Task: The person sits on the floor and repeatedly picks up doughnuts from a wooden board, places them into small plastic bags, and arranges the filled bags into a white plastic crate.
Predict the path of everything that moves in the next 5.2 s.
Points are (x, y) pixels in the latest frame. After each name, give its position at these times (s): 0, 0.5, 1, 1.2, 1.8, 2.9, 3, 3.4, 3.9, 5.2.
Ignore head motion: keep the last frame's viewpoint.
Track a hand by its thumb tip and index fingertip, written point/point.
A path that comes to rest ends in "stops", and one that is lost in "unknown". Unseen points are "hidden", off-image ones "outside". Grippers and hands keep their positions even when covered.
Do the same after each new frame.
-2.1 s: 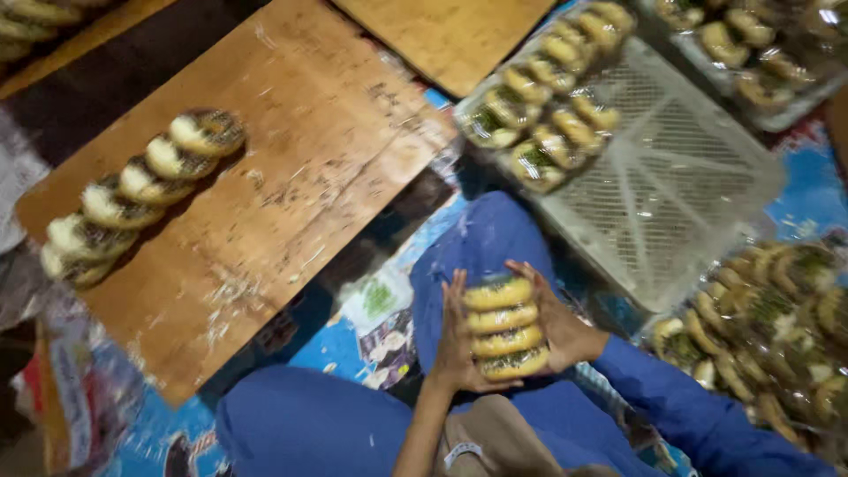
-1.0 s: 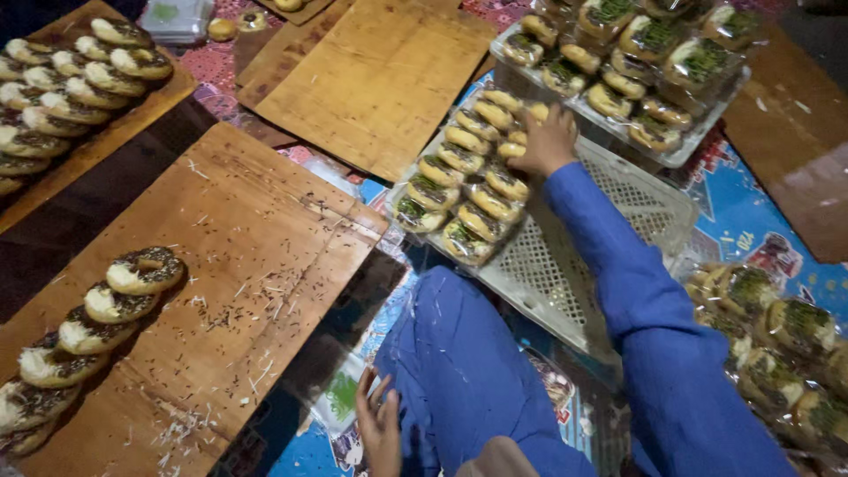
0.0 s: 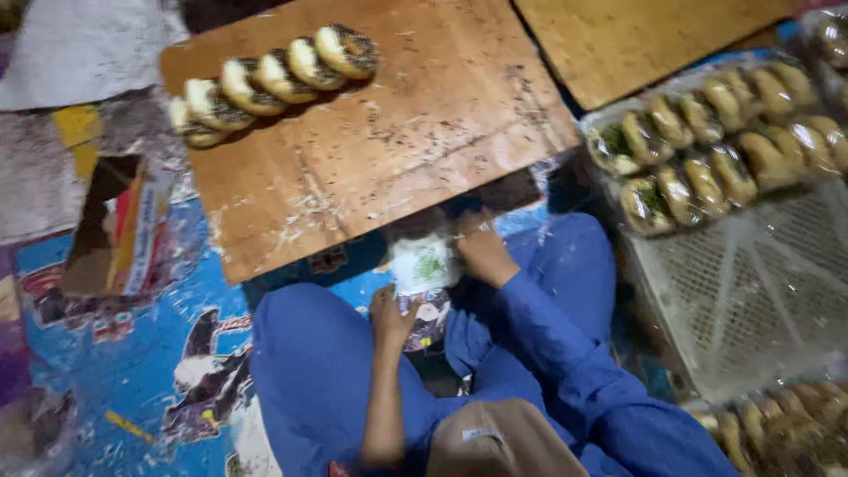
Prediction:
clear plastic bag with green logo: (425, 264) (410, 257) (410, 247) (447, 239) (312, 313) (309, 300) (313, 301) (367, 316) (409, 314) (460, 372)
doughnut with chocolate sprinkles and cheese: (346, 52) (346, 52) (346, 52) (346, 52) (352, 47) (394, 216) (405, 277) (380, 304) (409, 302) (458, 369)
left hand: (418, 296)/(392, 278) (428, 298)/(413, 274) (443, 271)/(440, 254) (443, 292)/(424, 258) (280, 302)/(285, 294) (253, 321)/(276, 283) (257, 320)/(276, 279) (333, 332)/(332, 266) (398, 316)/(400, 278) (437, 359)/(431, 363)
right hand: (462, 230)/(467, 205) (422, 245)/(422, 243) (437, 285)/(423, 267) (419, 260)/(411, 206) (342, 82)/(372, 39) (386, 261)/(419, 159) (399, 320)/(430, 212) (391, 358)/(421, 276) (448, 369)/(441, 375) (446, 358)/(436, 341)

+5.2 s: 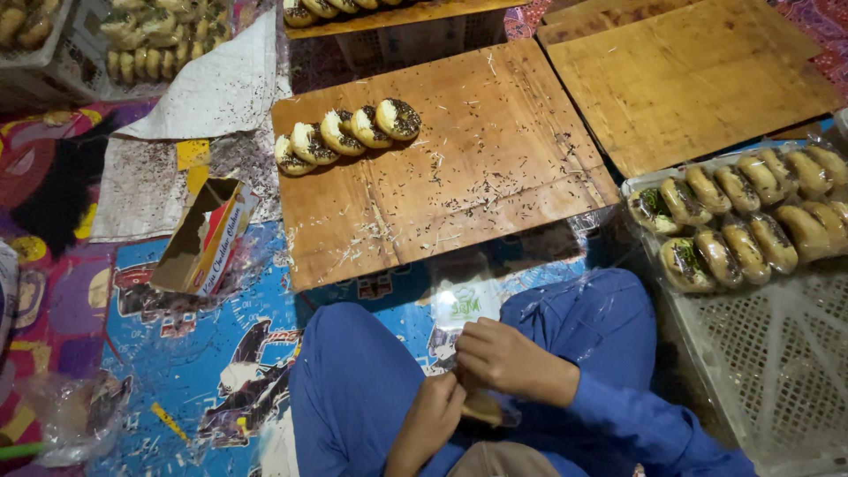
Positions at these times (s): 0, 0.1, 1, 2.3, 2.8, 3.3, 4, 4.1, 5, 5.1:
clear plastic bag with green logo: (482, 395) (481, 389) (474, 386) (429, 360) (412, 376) (365, 357) (405, 303) (399, 295) stops
doughnut with chocolate sprinkles and cheese: (481, 401) (477, 393) (473, 387) (429, 355) (409, 372) (363, 354) (405, 303) (399, 294) stops
left hand: (461, 383)/(455, 388) (457, 376)/(457, 377) (453, 378)/(447, 383) (381, 336)/(395, 320) (364, 334)/(375, 341) (335, 370)/(337, 380) (402, 304)/(394, 305) (417, 305)/(403, 303) (449, 300)/(449, 290) (460, 293)/(441, 277)
right hand: (470, 373)/(463, 355) (470, 357)/(467, 342) (470, 389)/(452, 357) (443, 348)/(442, 329) (432, 316)/(429, 325) (396, 355)/(399, 361) (458, 289)/(462, 285) (458, 283)/(458, 278) (488, 335)/(489, 330) (487, 333)/(488, 329)

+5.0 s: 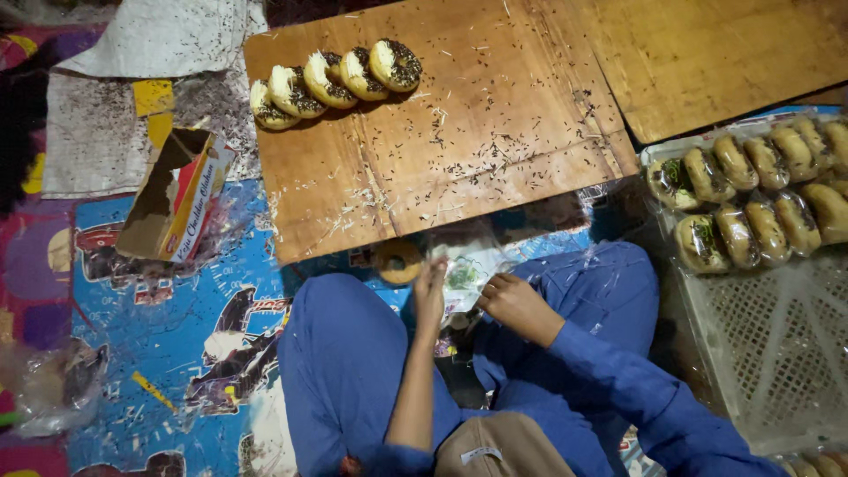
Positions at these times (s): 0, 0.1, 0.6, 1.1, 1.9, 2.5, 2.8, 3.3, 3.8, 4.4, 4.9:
clear plastic bag with green logo: (468, 272) (468, 272) (476, 294) (486, 293) (579, 88) (552, 132) (477, 295) (417, 270) (340, 293) (358, 306) (335, 299)
doughnut with chocolate sprinkles and cheese: (395, 65) (395, 65) (395, 65) (395, 65) (395, 65) (395, 65) (395, 65) (395, 65) (391, 56) (396, 79) (419, 163)
left hand: (447, 268)/(446, 257) (457, 259)/(437, 241) (465, 249)/(461, 243) (477, 256)/(474, 245) (689, 374)/(661, 353) (567, 334)/(557, 315) (498, 286)/(489, 263) (388, 283)/(385, 232) (287, 303)/(312, 272) (313, 299)/(330, 272) (295, 300)/(316, 274)
right hand: (489, 307)/(491, 302) (488, 306)/(489, 301) (497, 322)/(488, 309) (506, 316)/(488, 303) (577, 92)/(561, 86) (579, 159)/(566, 146) (485, 301)/(476, 284) (425, 299)/(410, 241) (370, 64)/(439, 8) (386, 111)/(424, 37) (421, 203)/(444, 122)

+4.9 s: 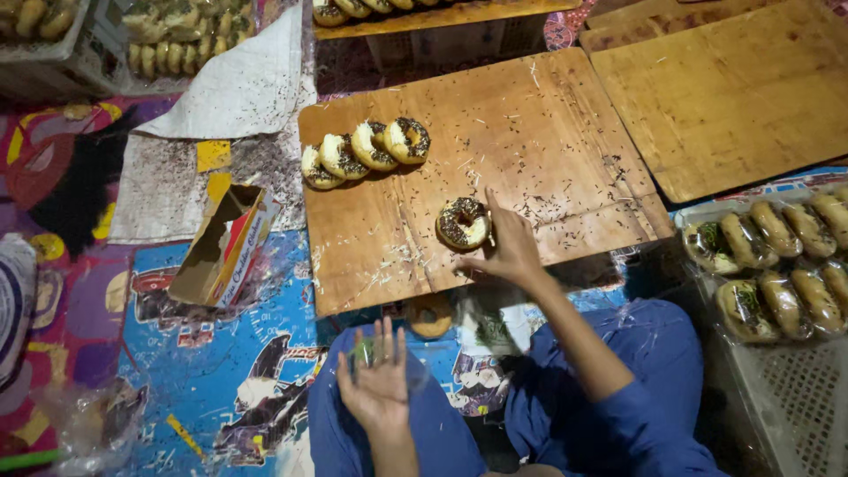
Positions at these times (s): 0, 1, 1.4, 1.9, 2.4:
clear plastic bag with green logo: (379, 358) (451, 357) (466, 359) (468, 349) (473, 362)
doughnut with chocolate sprinkles and cheese: (464, 224) (470, 375) (477, 373) (473, 354) (478, 370)
left hand: (338, 354)/(358, 328) (419, 364)/(436, 306) (447, 367)/(456, 308) (465, 368)/(466, 312) (471, 373)/(469, 321)
right hand: (464, 263)/(490, 187) (477, 407)/(546, 318) (501, 403)/(548, 324) (504, 394)/(556, 332) (522, 412)/(538, 418)

